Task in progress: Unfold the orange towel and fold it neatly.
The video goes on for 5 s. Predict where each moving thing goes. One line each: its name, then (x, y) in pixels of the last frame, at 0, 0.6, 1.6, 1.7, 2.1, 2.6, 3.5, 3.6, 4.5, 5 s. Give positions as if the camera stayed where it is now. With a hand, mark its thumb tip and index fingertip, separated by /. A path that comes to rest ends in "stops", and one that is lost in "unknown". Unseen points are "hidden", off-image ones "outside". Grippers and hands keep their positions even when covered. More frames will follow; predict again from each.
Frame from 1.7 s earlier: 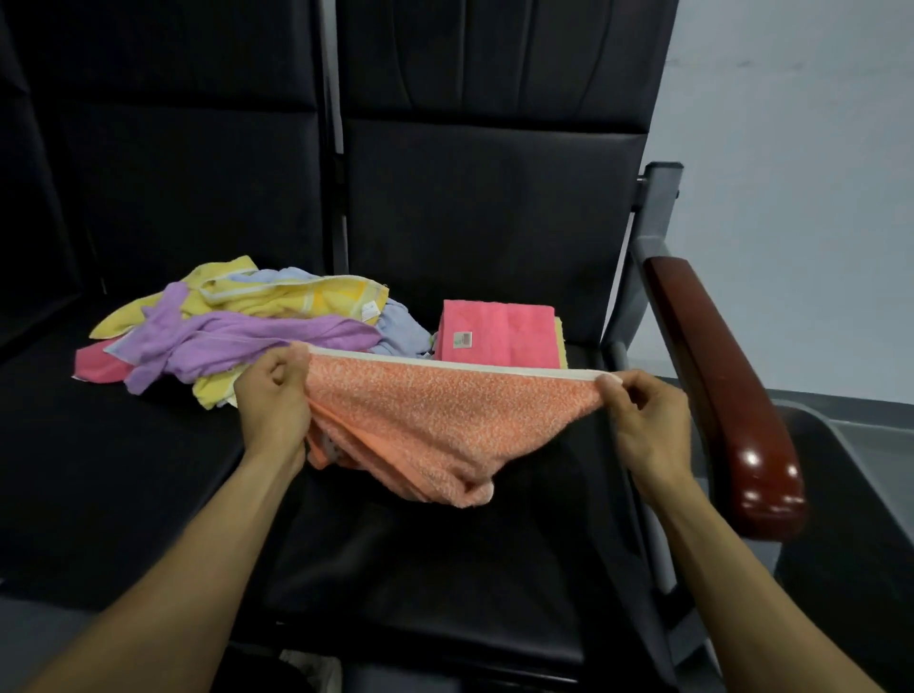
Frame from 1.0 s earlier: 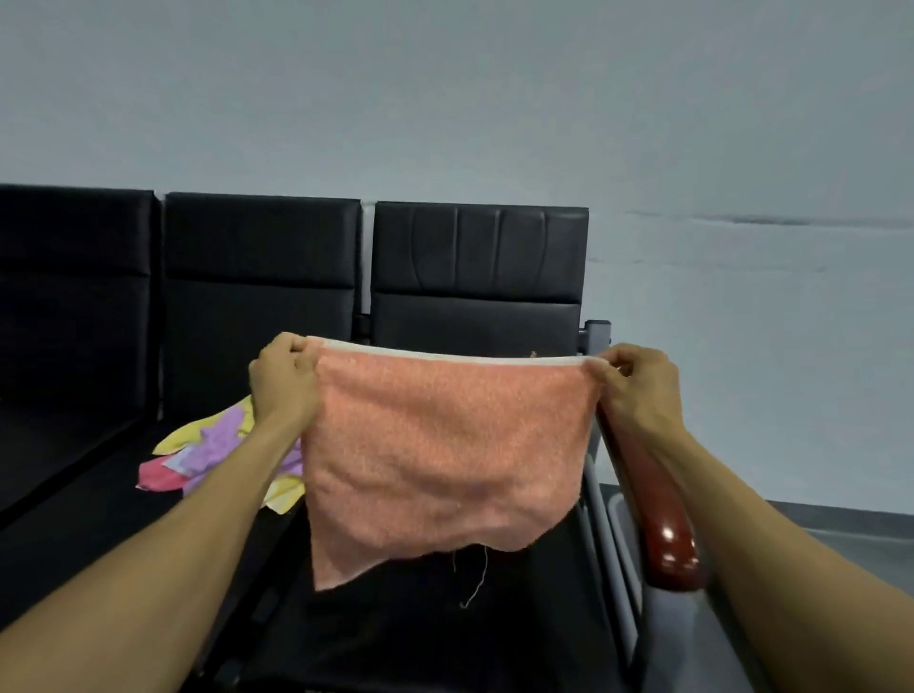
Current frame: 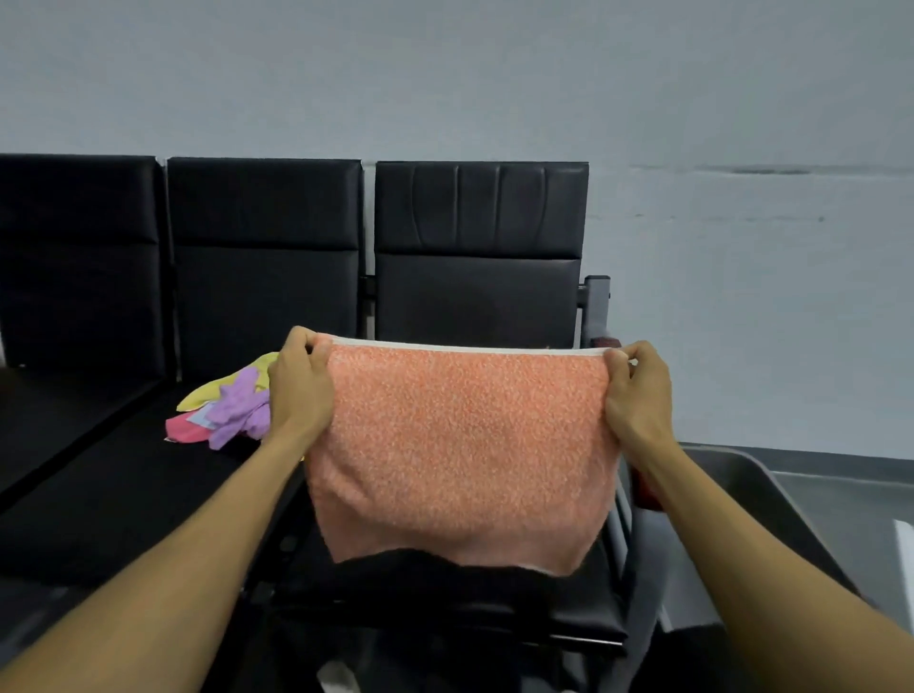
orange patterned towel: (464, 454) (459, 537) (461, 555) (461, 555) (462, 554) (463, 555) (450, 559) (446, 561) (436, 538) (463, 482)
left hand: (318, 339)/(323, 354) (353, 429)/(356, 438) (456, 469)/(450, 469) (458, 469)/(451, 470) (459, 470)/(450, 470) (467, 474)/(452, 471) (445, 484)/(435, 475) (436, 481)/(426, 473) (418, 452)/(409, 447) (420, 373)/(427, 376)
right hand: (619, 347)/(610, 361) (560, 430)/(555, 440) (463, 466)/(461, 472) (464, 467)/(461, 472) (467, 466)/(463, 472) (468, 475)/(465, 454) (495, 489)/(492, 484) (494, 484)/(495, 478) (489, 457)/(491, 452) (520, 373)/(521, 378)

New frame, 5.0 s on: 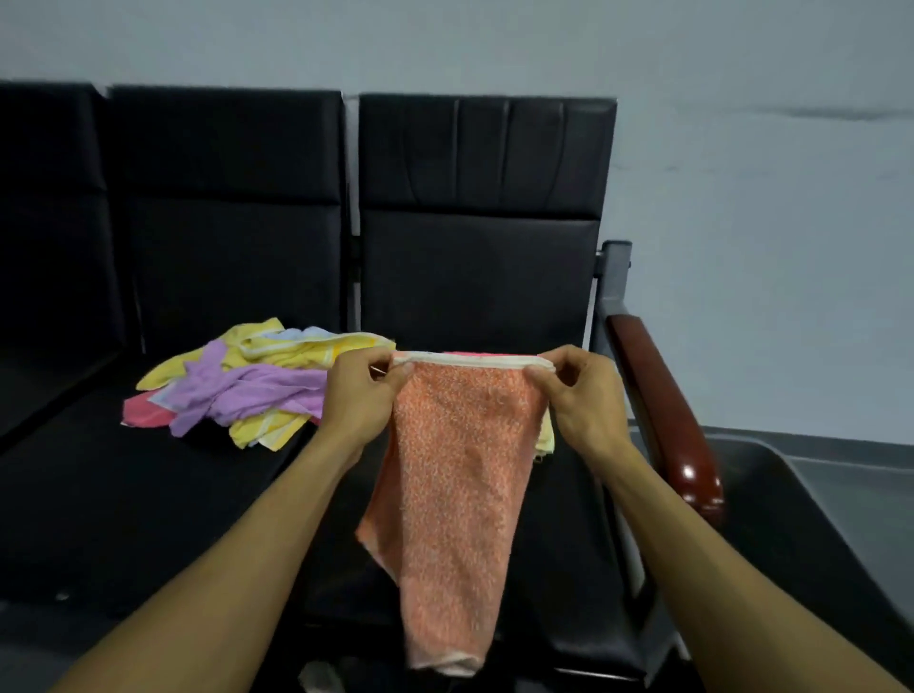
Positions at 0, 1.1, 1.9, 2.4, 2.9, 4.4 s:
orange patterned towel: (457, 500) (491, 379) (470, 563) (463, 542) (459, 579) (460, 514)
left hand: (406, 362)/(415, 366) (412, 300)/(414, 310) (420, 434)/(422, 439) (427, 437)/(432, 448) (427, 511)/(424, 483) (421, 492)/(423, 462)
right hand: (531, 365)/(532, 371) (578, 289)/(573, 299) (528, 431)/(532, 458) (509, 430)/(518, 451) (500, 518)/(501, 483) (500, 495)/(500, 467)

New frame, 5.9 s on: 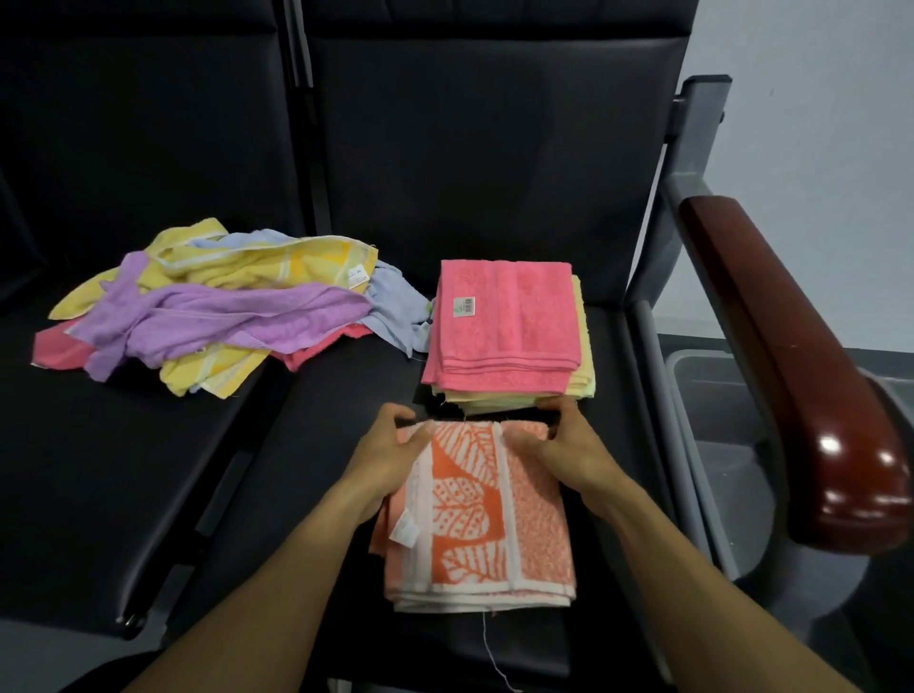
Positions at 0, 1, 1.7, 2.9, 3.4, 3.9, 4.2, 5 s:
orange patterned towel: (478, 514) (507, 306) (508, 320) (512, 324) (533, 253) (861, 169) outside (876, 530)
stack of folded pink, yellow and green towels: (508, 330) (508, 330) (508, 330) (527, 372) (573, 341) outside outside outside
left hand: (432, 422)/(420, 416) (483, 307)/(478, 259) (494, 293)/(488, 262) (481, 312)/(488, 341) (498, 235)/(486, 270) (883, 117)/(702, 187) outside/(907, 242) (853, 522)/(809, 503)
right hand: (506, 432)/(532, 403) (556, 270)/(546, 242) (520, 291)/(526, 263) (541, 314)/(544, 337) (589, 241)/(590, 247) outside outside outside

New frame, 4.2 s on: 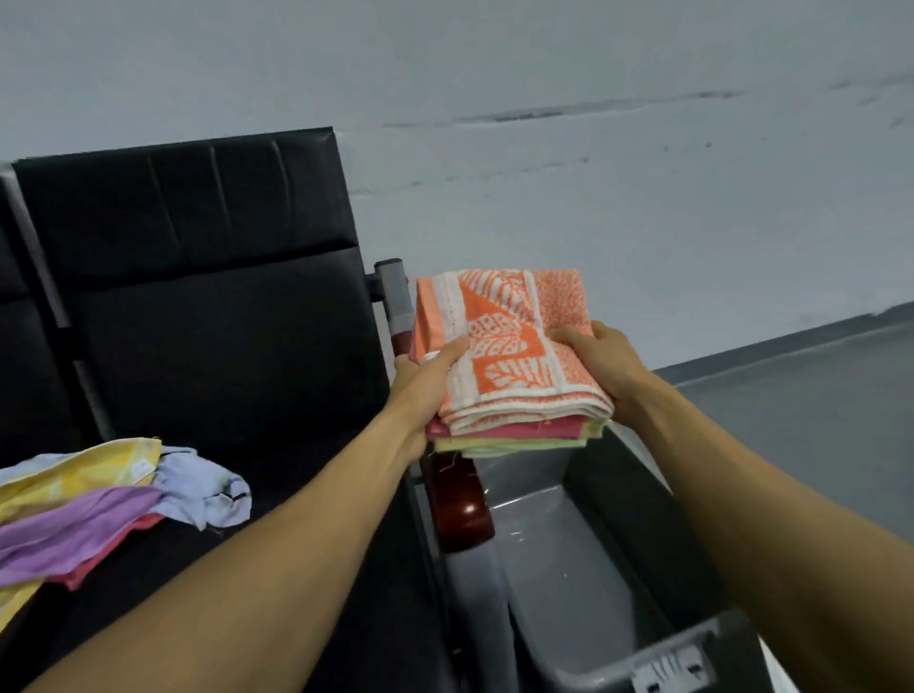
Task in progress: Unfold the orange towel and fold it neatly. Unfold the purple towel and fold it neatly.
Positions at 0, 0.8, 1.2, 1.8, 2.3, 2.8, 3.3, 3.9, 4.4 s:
orange patterned towel: (510, 346) (585, 521) (571, 593) stops
stack of folded pink, yellow and green towels: (514, 436) (611, 593) (595, 659) hidden hidden hidden hidden hidden hidden
purple towel: (69, 532) (69, 532) (69, 532) (69, 532) (69, 532) (69, 532) outside (16, 610) (114, 634)
left hand: (476, 335)/(447, 353) (553, 521)/(539, 519) (560, 542)/(521, 537) (566, 465)/(545, 447) (310, 397)/(317, 378) (39, 543)/(60, 519) (4, 574)/outside (96, 572)/(105, 580) (208, 555)/(216, 554)
right hand: (551, 331)/(557, 333) (621, 497)/(618, 497) (605, 536)/(618, 524) (596, 460)/(604, 447) (367, 366)/(358, 374) (123, 502)/(117, 507) (101, 531)/(87, 534) (172, 531)/(173, 545) (272, 541)/(254, 547)

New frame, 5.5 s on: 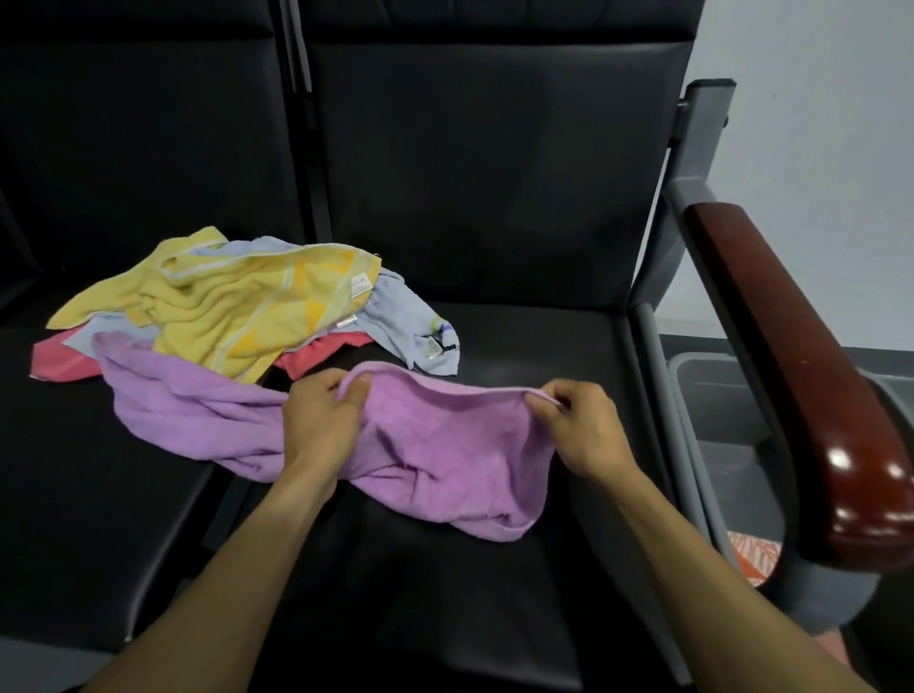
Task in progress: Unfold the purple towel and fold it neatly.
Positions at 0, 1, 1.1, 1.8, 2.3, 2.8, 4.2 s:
purple towel: (371, 436) (386, 433) (393, 432) (479, 454) (455, 470) (487, 461) (453, 473)
left hand: (357, 377)/(357, 400) (403, 454)/(378, 399) (383, 456)/(372, 416) (451, 442)/(443, 430) (431, 386)/(437, 388) (434, 434)/(438, 434) (441, 384)/(403, 428)
right hand: (534, 392)/(537, 418) (506, 390)/(499, 402) (492, 408)/(491, 397) (517, 406)/(506, 420) (472, 410)/(485, 441) (510, 373)/(497, 419) (444, 422)/(450, 418)

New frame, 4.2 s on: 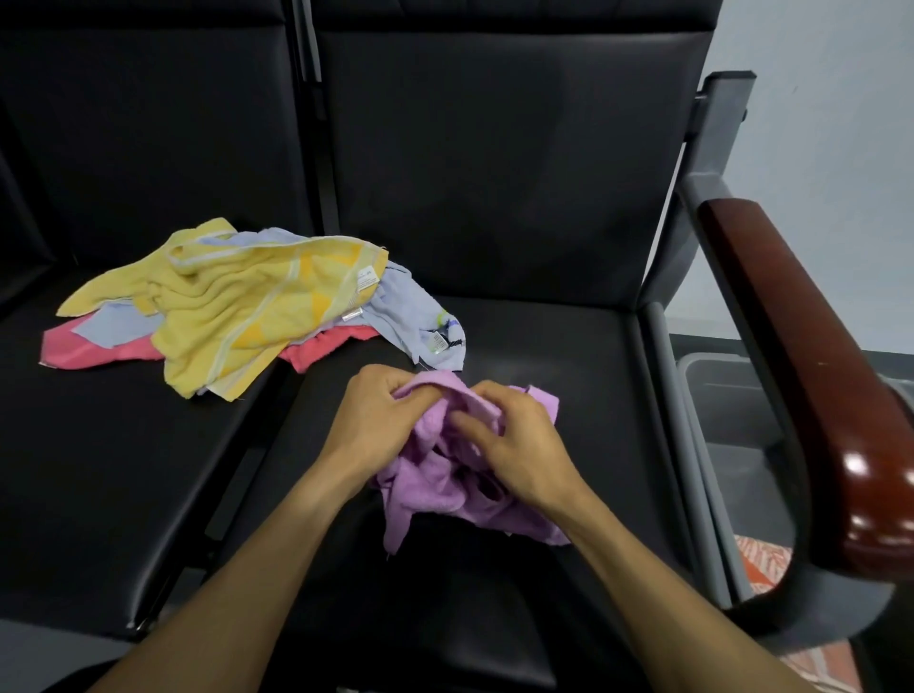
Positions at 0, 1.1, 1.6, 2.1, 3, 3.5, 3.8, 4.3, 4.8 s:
purple towel: (457, 469) (450, 461) (458, 469) (452, 463) (427, 450) (431, 451) (435, 456) (432, 446) (430, 446)
left hand: (447, 379)/(407, 422) (425, 369)/(434, 376) (456, 384)/(465, 392) (422, 379)/(435, 387) (318, 376)/(339, 370) (294, 373)/(308, 380) (290, 372)/(304, 381) (278, 363)/(300, 357) (277, 356)/(297, 365)
right hand: (449, 418)/(454, 413) (478, 407)/(464, 398) (464, 396)/(480, 421) (465, 403)/(494, 426) (519, 424)/(575, 439) (579, 430)/(611, 433) (601, 423)/(612, 432) (617, 411)/(619, 415) (607, 414)/(614, 416)

